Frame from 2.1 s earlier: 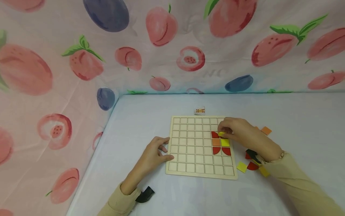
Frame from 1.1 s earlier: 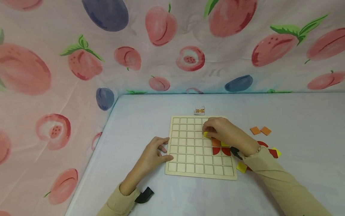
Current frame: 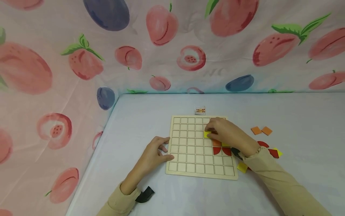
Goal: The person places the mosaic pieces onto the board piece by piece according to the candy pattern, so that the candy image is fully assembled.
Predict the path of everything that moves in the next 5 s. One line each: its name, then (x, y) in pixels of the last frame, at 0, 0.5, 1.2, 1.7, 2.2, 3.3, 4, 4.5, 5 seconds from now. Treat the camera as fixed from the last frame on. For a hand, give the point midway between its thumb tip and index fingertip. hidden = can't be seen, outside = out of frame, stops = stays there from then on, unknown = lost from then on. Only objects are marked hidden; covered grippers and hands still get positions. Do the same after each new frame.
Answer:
orange square tile: (256, 130) (256, 130) (256, 130) (256, 130) (256, 130) (257, 129) (245, 130) (232, 131) (219, 133)
right hand: (207, 135) (213, 133) (231, 131) (240, 132) (247, 134) (253, 132) (241, 134) (229, 134) (216, 134)

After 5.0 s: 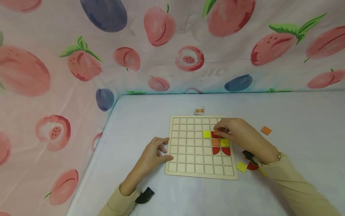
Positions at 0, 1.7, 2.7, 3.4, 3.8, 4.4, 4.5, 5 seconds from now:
orange square tile: (218, 133) (208, 142) stops
right hand: (215, 134) (205, 142) (207, 142) (223, 141) (233, 140) (245, 137) (247, 136) (256, 136)

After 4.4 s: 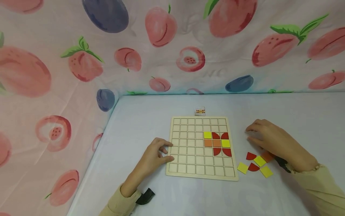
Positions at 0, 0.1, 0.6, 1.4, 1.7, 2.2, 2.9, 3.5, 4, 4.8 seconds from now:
yellow square tile: (277, 151) (277, 151) (277, 151) (277, 151) (277, 151) (276, 151) (277, 150) (262, 145) (243, 144) (218, 146)
right hand: (246, 137) (248, 137) (257, 137) (270, 148) (273, 151) (275, 155) (274, 153) (261, 146) (242, 145) (218, 146)

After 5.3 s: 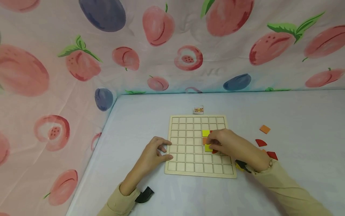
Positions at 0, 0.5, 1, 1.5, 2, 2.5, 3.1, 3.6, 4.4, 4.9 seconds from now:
orange square tile: (265, 129) (265, 129) (265, 129) (265, 129) (265, 129) (265, 129) (265, 129) (264, 129) (266, 128) (256, 128)
right hand: (209, 147) (207, 147) (210, 149) (221, 144) (238, 138) (249, 133) (258, 132) (258, 133) (262, 129) (252, 128)

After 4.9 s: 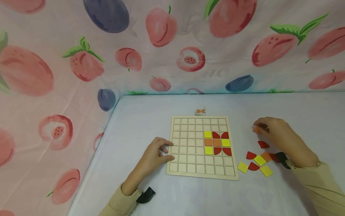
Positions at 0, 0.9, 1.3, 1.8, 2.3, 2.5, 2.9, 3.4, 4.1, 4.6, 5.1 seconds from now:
orange square tile: (258, 130) (240, 128) (229, 129) (215, 130) (207, 133) (203, 135) (201, 137) (200, 142) stops
right hand: (254, 130) (237, 128) (226, 129) (213, 130) (204, 134) (200, 135) (198, 137) (198, 142) (198, 142) (199, 142) (201, 140)

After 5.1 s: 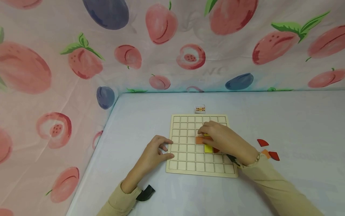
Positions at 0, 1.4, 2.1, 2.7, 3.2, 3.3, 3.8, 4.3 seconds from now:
yellow square tile: (242, 166) (242, 166) (242, 166) (242, 162) (240, 157) (238, 158) (231, 151) (222, 145)
right hand: (201, 138) (228, 151) (239, 168) (239, 165) (238, 158) (237, 157) (229, 151) (221, 145)

